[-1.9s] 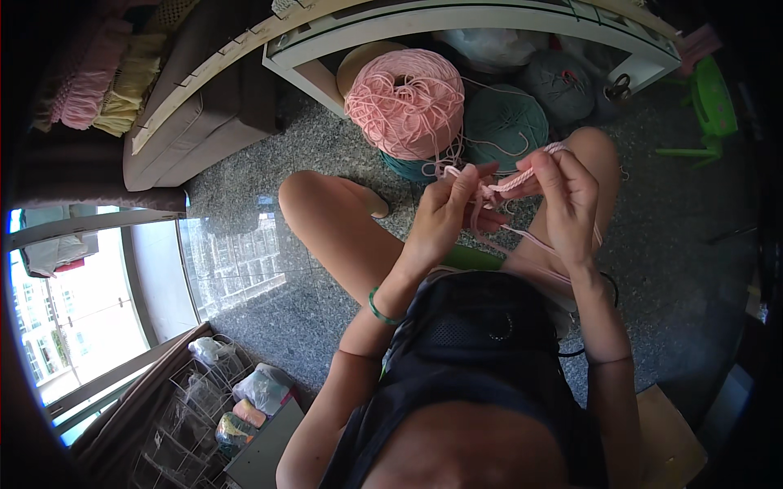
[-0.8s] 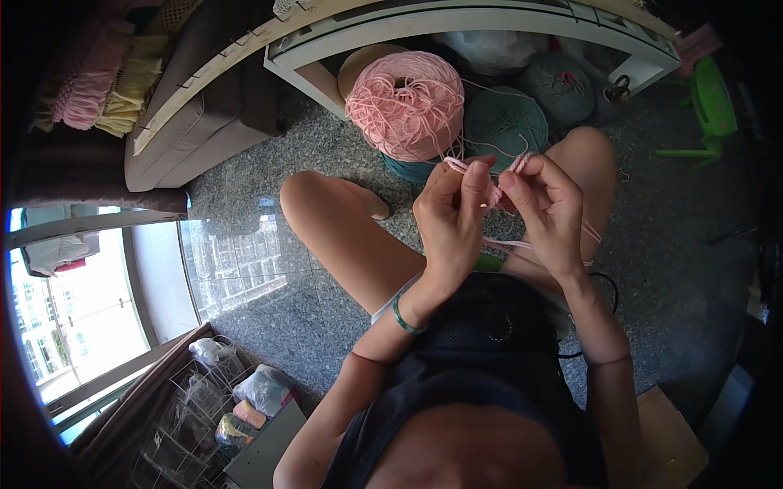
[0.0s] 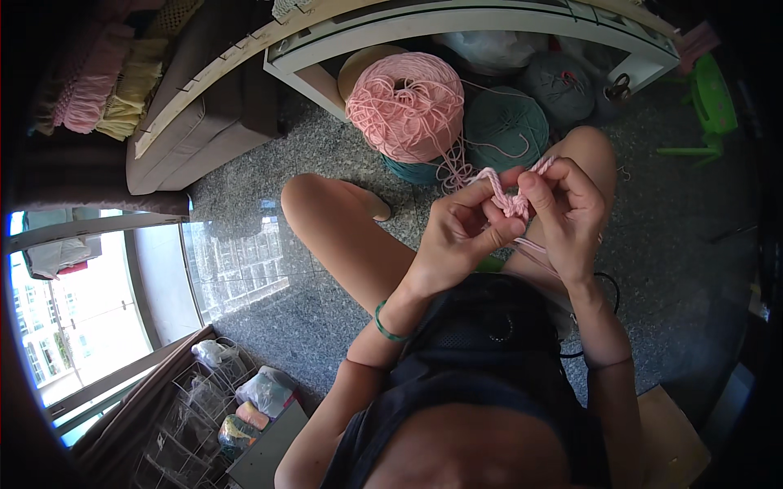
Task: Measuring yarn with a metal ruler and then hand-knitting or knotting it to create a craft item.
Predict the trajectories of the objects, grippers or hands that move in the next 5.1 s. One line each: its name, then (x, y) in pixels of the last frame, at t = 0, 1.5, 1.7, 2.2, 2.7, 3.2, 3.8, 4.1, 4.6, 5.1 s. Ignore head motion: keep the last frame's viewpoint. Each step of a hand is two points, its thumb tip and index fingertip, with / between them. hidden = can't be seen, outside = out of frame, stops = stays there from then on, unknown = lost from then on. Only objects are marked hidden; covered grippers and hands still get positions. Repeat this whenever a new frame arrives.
knotted pink yarn strands: (515, 205) (500, 206) (505, 210) (507, 222) (510, 221) (520, 215) (511, 220) (513, 217) (513, 216) (506, 215)
left hand: (521, 226)/(519, 178) (512, 210)/(518, 206) (516, 217)/(517, 214) (516, 237)/(517, 217) (516, 240)/(522, 221) (505, 227)/(510, 210) (500, 221)/(508, 213) (502, 220)/(512, 212) (493, 206)/(506, 215) (513, 223)/(520, 218)
right hand: (529, 178)/(529, 182) (522, 216)/(516, 221) (523, 223)/(520, 229) (538, 209)/(540, 214) (532, 219)/(533, 234) (531, 219)/(525, 215) (525, 227)/(522, 226) (527, 226)/(526, 228) (531, 218)/(530, 222) (531, 219)/(530, 226)

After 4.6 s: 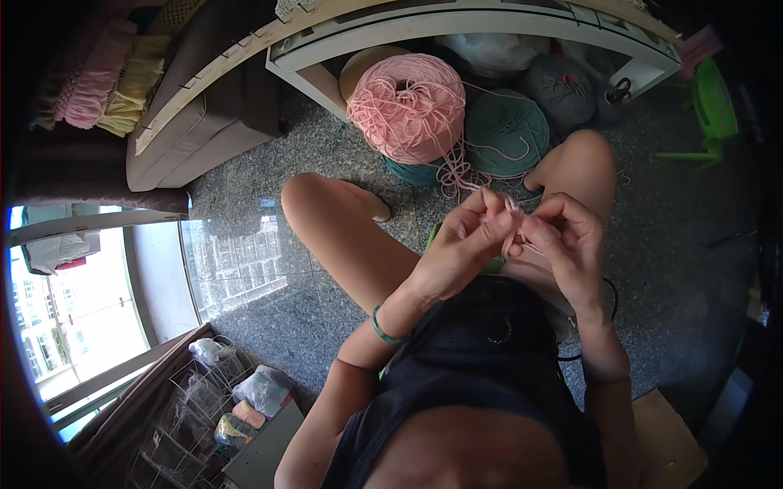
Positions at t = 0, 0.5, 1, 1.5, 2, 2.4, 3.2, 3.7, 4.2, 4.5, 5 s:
knotted pink yarn strands: (513, 218) (506, 216) (517, 229) (513, 235) (506, 220) (509, 234) (507, 227) (499, 213) (504, 214) (500, 209) (495, 209)
left hand: (493, 208)/(506, 217) (512, 225)/(519, 220) (514, 218)/(530, 229) (487, 187)/(529, 213) (514, 215)/(532, 234) (484, 192)/(525, 222) (518, 228)/(534, 244) (501, 207)/(518, 219) (491, 198)/(519, 213) (453, 180)/(509, 206) (503, 219)/(510, 212)
right hand: (530, 220)/(530, 224) (531, 221)/(530, 228) (528, 199)/(521, 219) (511, 179)/(500, 199) (510, 176)/(501, 180) (519, 183)/(515, 203) (496, 185)/(489, 190) (524, 220)/(525, 234) (534, 208)/(535, 212) (518, 223)/(518, 221) (509, 235)/(509, 241)

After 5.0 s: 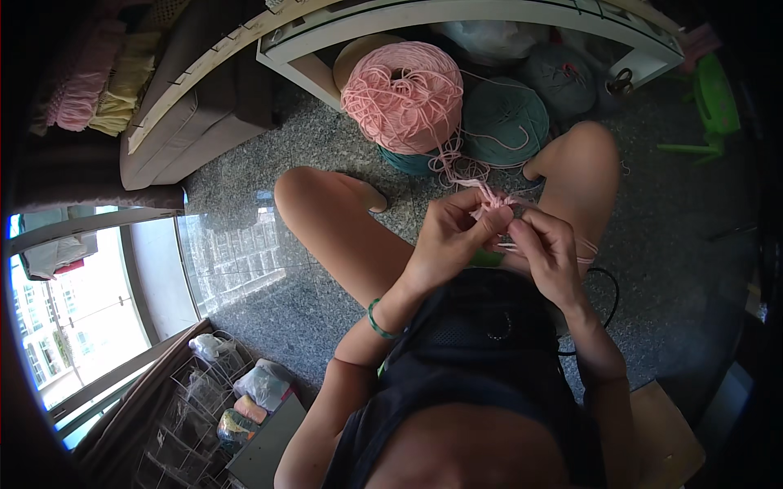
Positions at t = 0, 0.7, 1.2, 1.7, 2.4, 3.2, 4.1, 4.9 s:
knotted pink yarn strands: (495, 203) (485, 175) (480, 187) (486, 185) (487, 183) (523, 230) (517, 229) (503, 206)
left hand: (503, 214)/(510, 207) (477, 183)/(495, 178) (491, 197)/(493, 175) (483, 188)/(493, 170) (481, 190)/(498, 178) (508, 216)/(530, 227) (499, 201)/(524, 230) (476, 184)/(512, 190)
right hand: (510, 230)/(510, 236) (499, 220)/(507, 224) (499, 253)/(507, 273) (506, 223)/(517, 219) (508, 197)/(491, 217) (525, 175)/(518, 211) (499, 168)/(498, 176) (521, 238)/(526, 227)

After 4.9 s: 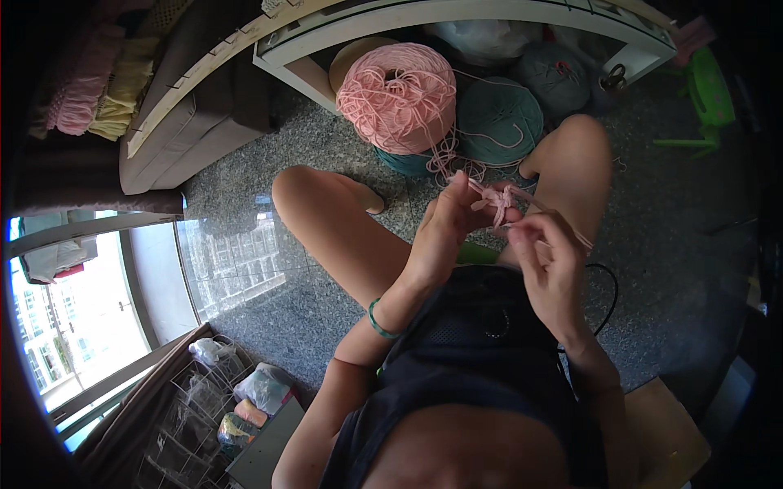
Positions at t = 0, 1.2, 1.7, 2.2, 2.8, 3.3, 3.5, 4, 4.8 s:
knotted pink yarn strands: (497, 199) (499, 242) (503, 251) (507, 238) (501, 216) (487, 226) (488, 229) (483, 237) (473, 239)
left hand: (468, 177)/(505, 184) (513, 255)/(515, 223) (508, 264)/(510, 236) (503, 257)/(520, 220) (490, 231)/(505, 199) (495, 248)/(500, 210) (495, 248)/(499, 211) (490, 257)/(495, 216) (486, 255)/(491, 218)
right hand: (515, 230)/(520, 220) (505, 281)/(510, 292) (536, 244)/(542, 234) (537, 234)/(544, 233) (520, 245)/(520, 242) (501, 254)/(491, 244) (500, 258)/(487, 236) (495, 279)/(482, 249) (503, 270)/(509, 263)

